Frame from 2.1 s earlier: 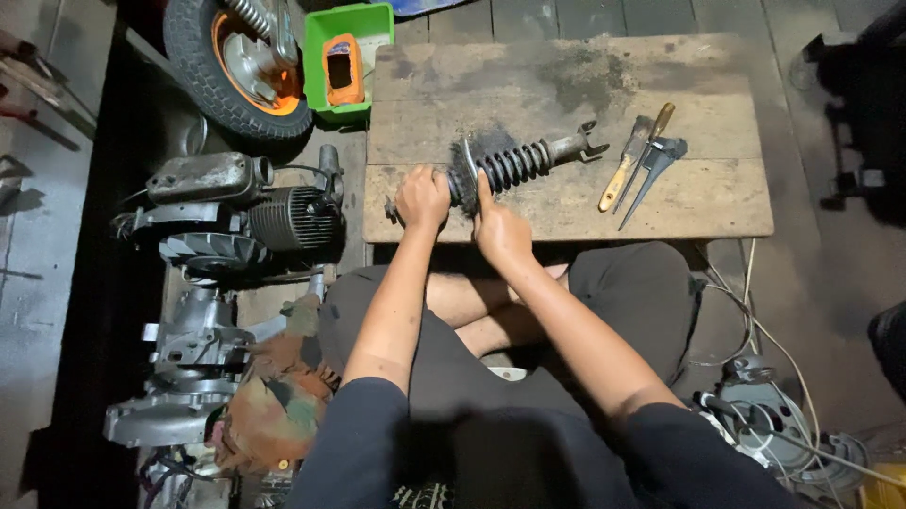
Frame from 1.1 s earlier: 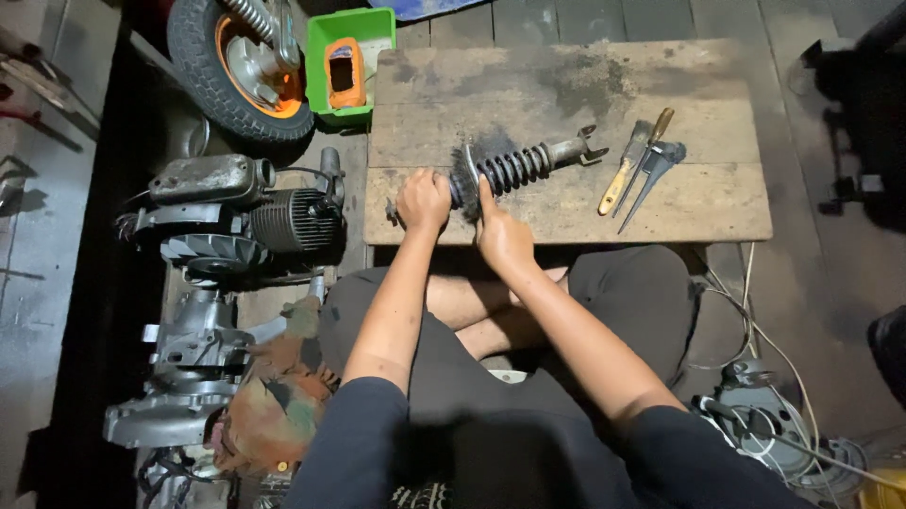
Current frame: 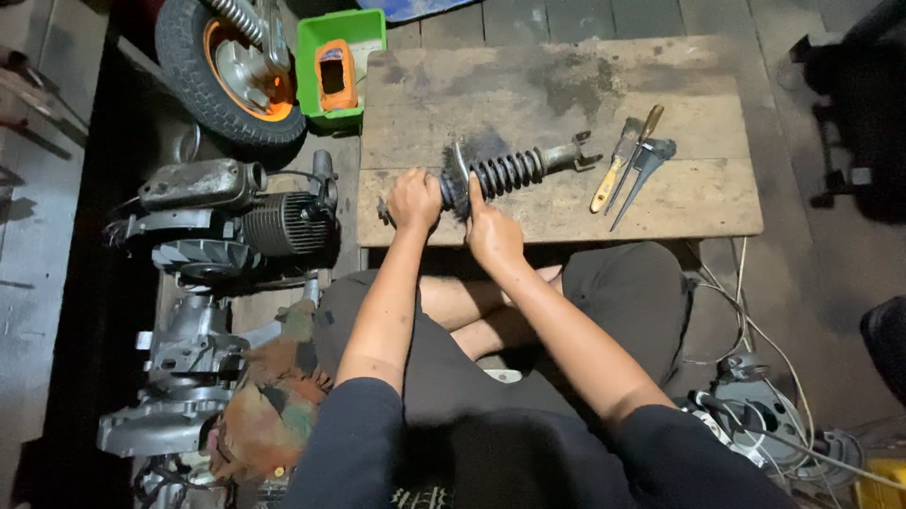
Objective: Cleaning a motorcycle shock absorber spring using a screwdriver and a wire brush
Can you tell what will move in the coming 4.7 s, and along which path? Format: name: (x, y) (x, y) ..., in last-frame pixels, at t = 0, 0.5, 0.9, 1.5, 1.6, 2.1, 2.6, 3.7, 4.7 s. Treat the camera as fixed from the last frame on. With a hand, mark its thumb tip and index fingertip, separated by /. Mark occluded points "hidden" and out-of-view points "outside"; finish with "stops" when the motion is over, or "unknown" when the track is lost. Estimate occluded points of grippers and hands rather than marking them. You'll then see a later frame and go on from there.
wire brush: (460, 177) (461, 176) (462, 179) (460, 176) (463, 176) (508, 185) (461, 193) (448, 173) (447, 175)
left hand: (429, 177)/(427, 174) (430, 176)/(428, 173) (431, 176)/(429, 174) (431, 178)/(428, 174) (431, 179)/(428, 176) (431, 184)/(429, 178) (431, 184)/(431, 186) (426, 180)/(423, 194) (423, 178)/(421, 189)
right hand: (473, 219)/(472, 177) (473, 220)/(475, 180) (474, 225)/(475, 184) (472, 218)/(473, 177) (473, 213)/(476, 174) (509, 217)/(517, 185) (475, 231)/(472, 192) (465, 217)/(462, 177) (463, 219)/(460, 176)

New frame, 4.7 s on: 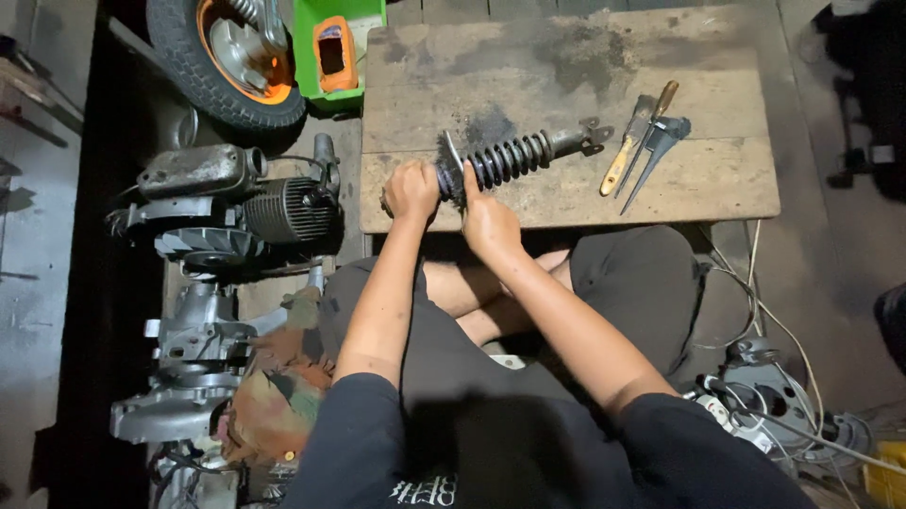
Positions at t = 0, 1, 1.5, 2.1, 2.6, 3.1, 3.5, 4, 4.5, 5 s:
wire brush: (453, 163) (542, 112) (575, 143) (496, 158) (471, 182) (457, 166) (463, 188) (455, 163) (453, 168) (453, 173)
right hand: (471, 208)/(466, 163) (536, 154)/(543, 143) (565, 172)/(573, 170) (508, 202)/(512, 189) (487, 219)/(485, 187) (481, 220)/(467, 176) (484, 235)/(476, 192) (481, 218)/(469, 173) (475, 220)/(464, 176) (476, 229)/(466, 182)

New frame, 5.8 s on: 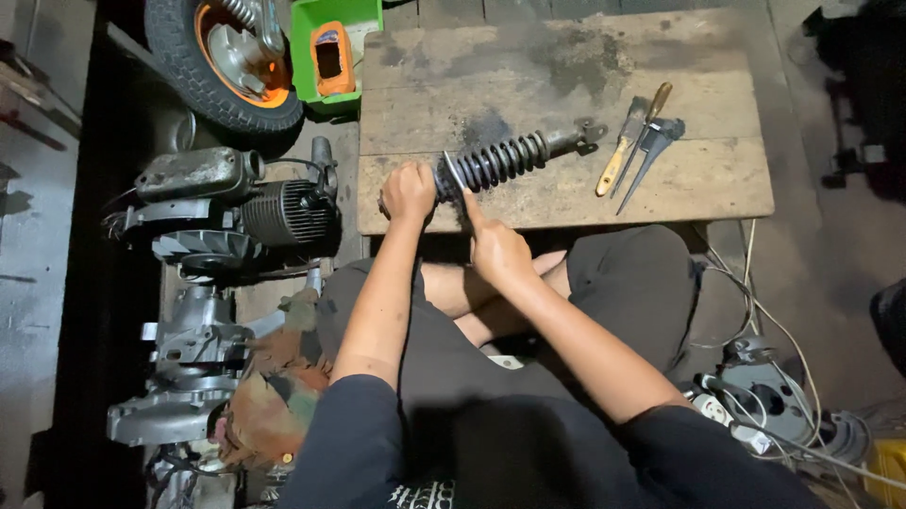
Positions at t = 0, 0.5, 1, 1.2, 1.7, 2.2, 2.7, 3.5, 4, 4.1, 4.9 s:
wire brush: (453, 182) (450, 174) (451, 178) (456, 194) (451, 174) (450, 162) (450, 169) (452, 175) (449, 171) stops
right hand: (478, 237)/(468, 191) (472, 230)/(464, 185) (476, 232)/(465, 189) (479, 251)/(469, 205) (476, 230)/(466, 184) (470, 216)/(462, 171) (470, 224)/(464, 181) (472, 232)/(466, 188) (472, 228)/(462, 184) stops

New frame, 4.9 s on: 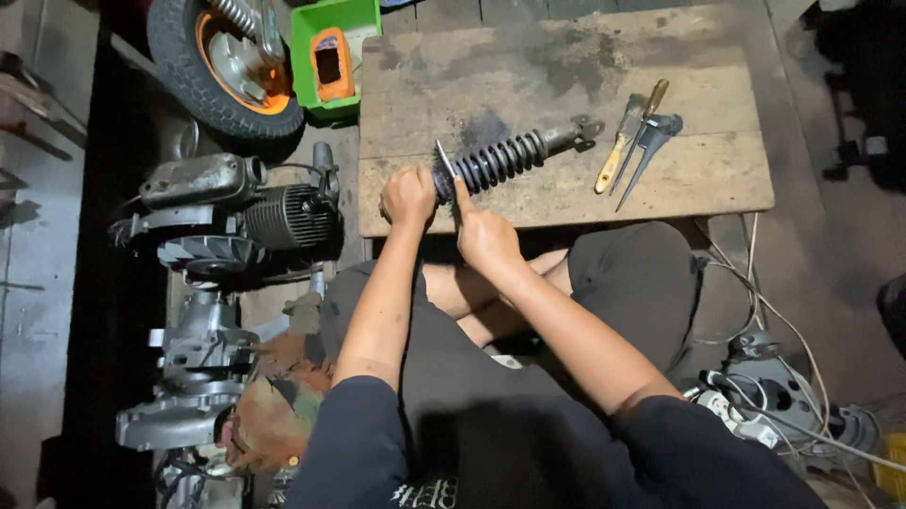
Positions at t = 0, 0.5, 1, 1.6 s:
wire brush: (446, 170) (453, 185) (450, 176) (438, 148)
right hand: (468, 224)/(459, 181) (474, 241)/(464, 197) (471, 229)/(461, 188) (460, 199)/(448, 152)

